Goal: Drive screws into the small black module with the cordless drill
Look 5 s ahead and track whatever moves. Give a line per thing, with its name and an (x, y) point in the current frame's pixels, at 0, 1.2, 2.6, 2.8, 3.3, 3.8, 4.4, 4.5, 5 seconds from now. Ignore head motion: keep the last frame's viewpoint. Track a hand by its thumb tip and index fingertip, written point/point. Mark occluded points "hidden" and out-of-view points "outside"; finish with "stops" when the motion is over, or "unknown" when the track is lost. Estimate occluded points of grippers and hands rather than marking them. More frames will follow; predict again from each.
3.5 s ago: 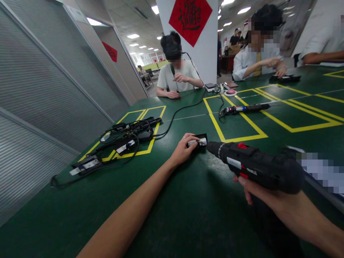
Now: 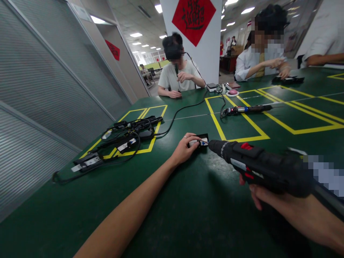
black and red cordless drill: (262, 167) (257, 168) (251, 174) stops
right hand: (250, 184)/(245, 186) (247, 187)/(244, 190) (243, 192)/(245, 188) (242, 193)/(250, 204) (241, 192)/(250, 205) (240, 188)/(239, 183) (241, 187)/(240, 182) (241, 188)/(239, 186) (240, 190)/(251, 204)

